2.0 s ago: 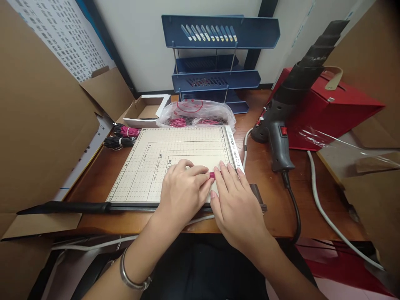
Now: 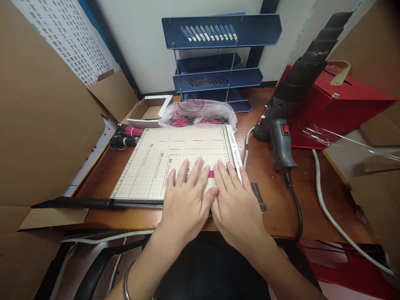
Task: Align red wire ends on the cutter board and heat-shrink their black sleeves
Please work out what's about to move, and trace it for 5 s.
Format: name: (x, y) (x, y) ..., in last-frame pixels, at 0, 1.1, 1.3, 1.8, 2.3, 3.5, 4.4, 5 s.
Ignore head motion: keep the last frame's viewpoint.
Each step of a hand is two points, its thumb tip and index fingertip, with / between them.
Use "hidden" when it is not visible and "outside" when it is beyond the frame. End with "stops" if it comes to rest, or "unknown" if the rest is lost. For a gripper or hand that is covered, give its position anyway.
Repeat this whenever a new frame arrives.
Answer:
bunch of red wires with black sleeves: (212, 174) (210, 173) (213, 173) (218, 173) (224, 173) (225, 173) (226, 174) (221, 172)
left hand: (215, 187)/(208, 167) (237, 204)/(220, 167) (236, 202)/(218, 168) (243, 207)/(222, 166) (239, 207)/(217, 170) (237, 198)/(223, 169) (238, 200)/(227, 170) (242, 205)/(229, 173)
right hand: (214, 189)/(214, 167) (211, 192)/(210, 168) (213, 190)/(212, 167) (212, 192)/(211, 166) (239, 168)/(235, 165) (234, 171)/(230, 170) (236, 171)/(231, 171) (244, 159)/(240, 154)

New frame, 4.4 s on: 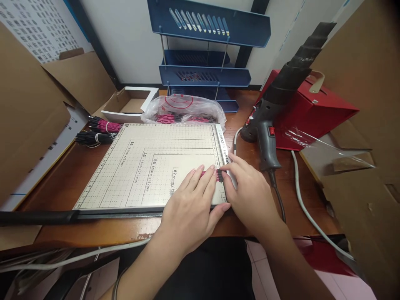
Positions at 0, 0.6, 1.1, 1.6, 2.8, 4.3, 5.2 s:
left hand: (229, 204)/(217, 172) (233, 210)/(219, 175) (235, 215)/(219, 176) (233, 216)/(221, 177) (233, 213)/(221, 177) (210, 167)/(219, 173) (188, 169)/(187, 171)
right hand: (226, 173)/(220, 173) (234, 161)/(231, 156) (228, 169)/(226, 154) (227, 181)/(227, 156) (240, 157)/(240, 144) (264, 149)/(273, 129) (262, 150)/(272, 130)

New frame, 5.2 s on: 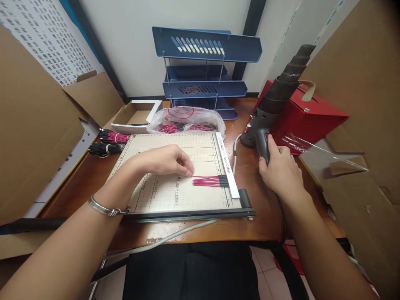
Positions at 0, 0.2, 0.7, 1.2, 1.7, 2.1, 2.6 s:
black heat gun: (269, 108) (269, 108) (269, 108) (269, 108) (269, 108) (271, 105) (259, 99)
left hand: (191, 175)/(190, 177) (191, 176)/(190, 177) (193, 176)/(191, 178) (192, 177)/(191, 178) (186, 169)/(180, 182) (183, 172)/(177, 186) (187, 175)/(181, 186)
right hand: (261, 155)/(269, 136) (261, 155)/(269, 136) (261, 155)/(270, 136) (262, 155)/(269, 135) (292, 105)/(261, 116) (284, 110)/(254, 107) (274, 83)/(254, 89)

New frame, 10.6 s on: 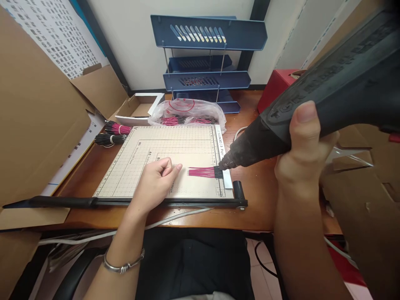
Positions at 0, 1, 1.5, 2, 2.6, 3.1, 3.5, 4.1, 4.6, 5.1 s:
black heat gun: (325, 93) (323, 94) (319, 93) (320, 90) (320, 88) (322, 90) (321, 89) (322, 89) (321, 89) (318, 89)
left hand: (179, 166)/(160, 177) (179, 167)/(160, 178) (180, 166)/(160, 177) (179, 167)/(160, 178) (177, 158)/(163, 176) (180, 165)/(164, 176) (184, 169)/(166, 177) (186, 172)/(168, 179) stops
right hand: (306, 107)/(286, 98) (299, 107)/(283, 100) (292, 104)/(281, 97) (290, 108)/(277, 100) (285, 109)/(277, 100) (294, 110)/(278, 99) (291, 109)/(277, 100) (294, 106)/(277, 99) (288, 107)/(279, 99) (286, 109)/(281, 98)

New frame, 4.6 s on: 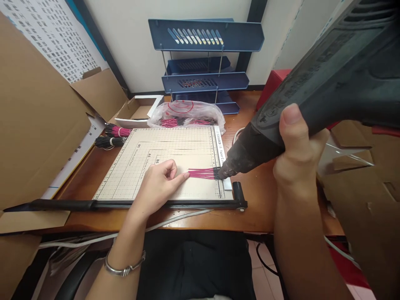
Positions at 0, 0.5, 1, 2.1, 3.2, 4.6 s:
bunch of red wires with black sleeves: (205, 173) (205, 173) (205, 173) (204, 174) (193, 172) (194, 171)
black heat gun: (316, 89) (312, 90) (312, 94) (310, 94) (306, 95) (303, 97)
left hand: (186, 173)/(168, 181) (187, 173)/(168, 181) (186, 173)/(167, 181) (186, 172)/(189, 164) (170, 168)/(169, 178) (180, 173)/(166, 185)
right hand: (283, 108)/(275, 100) (282, 110)/(277, 99) (283, 106)/(279, 98) (282, 107)/(278, 98) (278, 116)/(271, 100) (271, 112)/(265, 104)

